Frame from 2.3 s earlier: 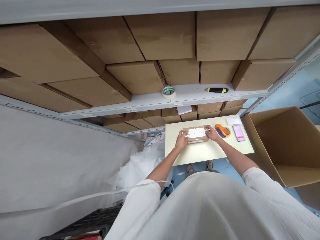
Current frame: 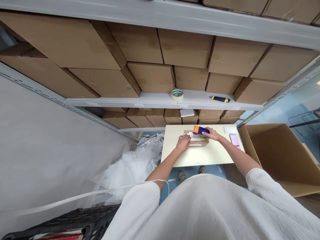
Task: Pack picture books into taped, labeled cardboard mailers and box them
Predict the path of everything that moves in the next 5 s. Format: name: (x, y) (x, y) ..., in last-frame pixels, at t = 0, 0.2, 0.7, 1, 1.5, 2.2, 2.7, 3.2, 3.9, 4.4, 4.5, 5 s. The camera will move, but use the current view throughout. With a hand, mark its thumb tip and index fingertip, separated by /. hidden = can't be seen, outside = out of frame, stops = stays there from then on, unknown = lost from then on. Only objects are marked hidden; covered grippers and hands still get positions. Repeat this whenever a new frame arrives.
orange and blue tape dispenser: (202, 131) (202, 132) (205, 132) (205, 132) (204, 133) (204, 132) (201, 133) (200, 133) (199, 133) (202, 134) (206, 133) (220, 135)
left hand: (189, 142)/(192, 140) (189, 143)/(192, 140) (193, 131)/(193, 129) (197, 130)/(195, 128) (196, 133)/(193, 128) (181, 131)/(176, 126) (178, 137)/(174, 133) (184, 139)/(182, 135) (191, 140)/(190, 130) (190, 143)/(190, 131) stops
right hand: (203, 133)/(204, 131) (205, 138)/(205, 132) (206, 138)/(208, 133) (207, 138)/(208, 133) (207, 139)/(207, 133) (211, 136)/(209, 131) (208, 136)/(207, 132) (207, 135)/(206, 131) (207, 136)/(205, 132) (210, 137)/(207, 133) (215, 136)/(211, 133) (228, 138)/(224, 135)

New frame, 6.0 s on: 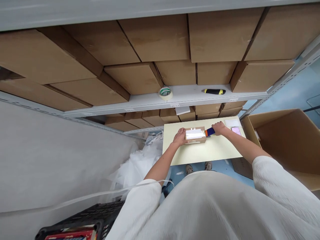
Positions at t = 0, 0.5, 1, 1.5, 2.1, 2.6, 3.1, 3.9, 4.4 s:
orange and blue tape dispenser: (210, 131) (215, 131) (210, 109) (188, 94) stops
left hand: (187, 143)/(187, 130) (188, 143)/(187, 130) (188, 143)/(187, 129) (189, 143)/(187, 129) (190, 143)/(188, 129) (205, 137)/(208, 128) (225, 134)/(224, 130) (225, 131)/(223, 128) (223, 130)/(223, 128)
right hand: (215, 135)/(213, 130) (218, 138)/(219, 134) (215, 114)/(214, 113) (192, 97)/(192, 92) (216, 127)/(215, 122) (233, 137)/(231, 134) (237, 131)/(237, 126) (227, 123)/(227, 122) (229, 121)/(228, 122)

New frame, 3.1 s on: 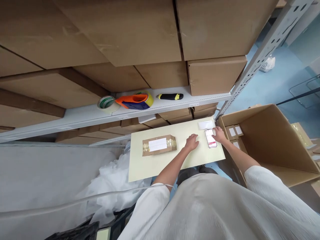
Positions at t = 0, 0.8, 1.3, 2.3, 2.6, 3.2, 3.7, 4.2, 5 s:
white shipping label: hidden hidden hidden (203, 125) (204, 124) (198, 124) (185, 128) (176, 136) (155, 144)
left hand: (198, 141)/(198, 136) (199, 137)/(199, 132) (197, 136)/(198, 133) (200, 129)/(200, 125) (199, 128)/(198, 125) (190, 127)/(188, 122) (185, 131)/(180, 123) (170, 136)/(165, 130) (147, 147)/(145, 143)
right hand: (212, 135)/(213, 129) (202, 127)/(203, 125) (205, 125)/(204, 125) (209, 124)/(207, 124) (214, 122)/(213, 122) (218, 123)/(217, 123) (213, 125)/(212, 120) (185, 135)/(184, 135) (163, 143)/(165, 140)

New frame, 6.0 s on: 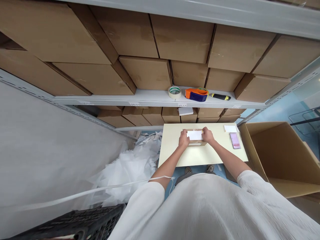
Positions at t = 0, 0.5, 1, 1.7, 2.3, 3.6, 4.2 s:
small cardboard mailer box: (195, 137) (194, 137) (196, 137) (203, 135) (251, 142) (276, 160) (268, 161)
white shipping label: (195, 135) (194, 135) (196, 135) (203, 134) (249, 142) (275, 160) (268, 161)
left hand: (187, 137)/(188, 133) (188, 140)/(192, 135) (192, 145)/(192, 131) (197, 141)/(203, 129) (244, 147)/(257, 136) (267, 151)/(273, 151) (258, 157)/(257, 156)
right hand: (204, 134)/(202, 131) (197, 140)/(196, 134) (198, 144)/(200, 130) (207, 145)/(208, 129) (253, 154)/(261, 141) (280, 167)/(288, 163) (269, 165)/(277, 165)

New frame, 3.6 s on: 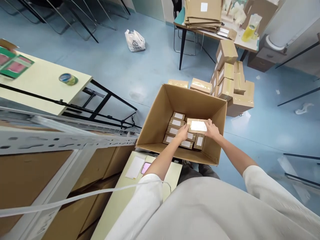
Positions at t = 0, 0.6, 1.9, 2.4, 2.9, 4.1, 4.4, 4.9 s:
small cardboard mailer box: (198, 126) (199, 121) (190, 119) (190, 119) (190, 119) hidden hidden hidden
white shipping label: (198, 125) (199, 121) (190, 119) (190, 119) (190, 119) hidden hidden hidden
left hand: (187, 134)/(190, 125) (191, 132)/(191, 128) (188, 130)/(188, 127) (187, 126)/(188, 122) (186, 135)/(187, 129) outside outside outside
right hand: (204, 135)/(204, 123) (201, 127)/(204, 119) (195, 124)/(195, 121) (200, 120)/(199, 118) (204, 129)/(201, 127) (148, 233)/(145, 232) outside outside

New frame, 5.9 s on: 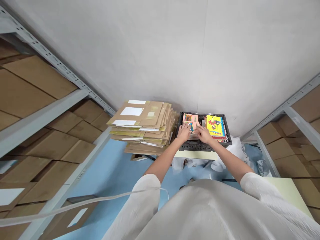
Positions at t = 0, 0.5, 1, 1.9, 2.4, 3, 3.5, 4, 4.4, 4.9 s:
small pink picture book: (193, 127) (190, 128) (208, 120) (294, 213) (286, 203) (285, 198) (285, 198) (290, 195) (286, 194) (285, 196)
left hand: (189, 133)/(193, 126) (188, 133)/(191, 129) (203, 125)/(203, 126) (277, 203)/(280, 203) (272, 195)/(277, 197) (272, 194)/(278, 199) (273, 196)/(280, 199) (283, 194)/(285, 194) (274, 189)/(279, 191) (271, 194)/(277, 195)
right hand: (198, 134)/(194, 130) (195, 134)/(193, 130) (213, 125)/(216, 119) (296, 216)/(296, 217) (290, 209)/(288, 208) (286, 209)/(283, 208) (280, 202)/(280, 203) (286, 198)/(283, 195) (282, 204)/(283, 202) (282, 202)/(284, 205)

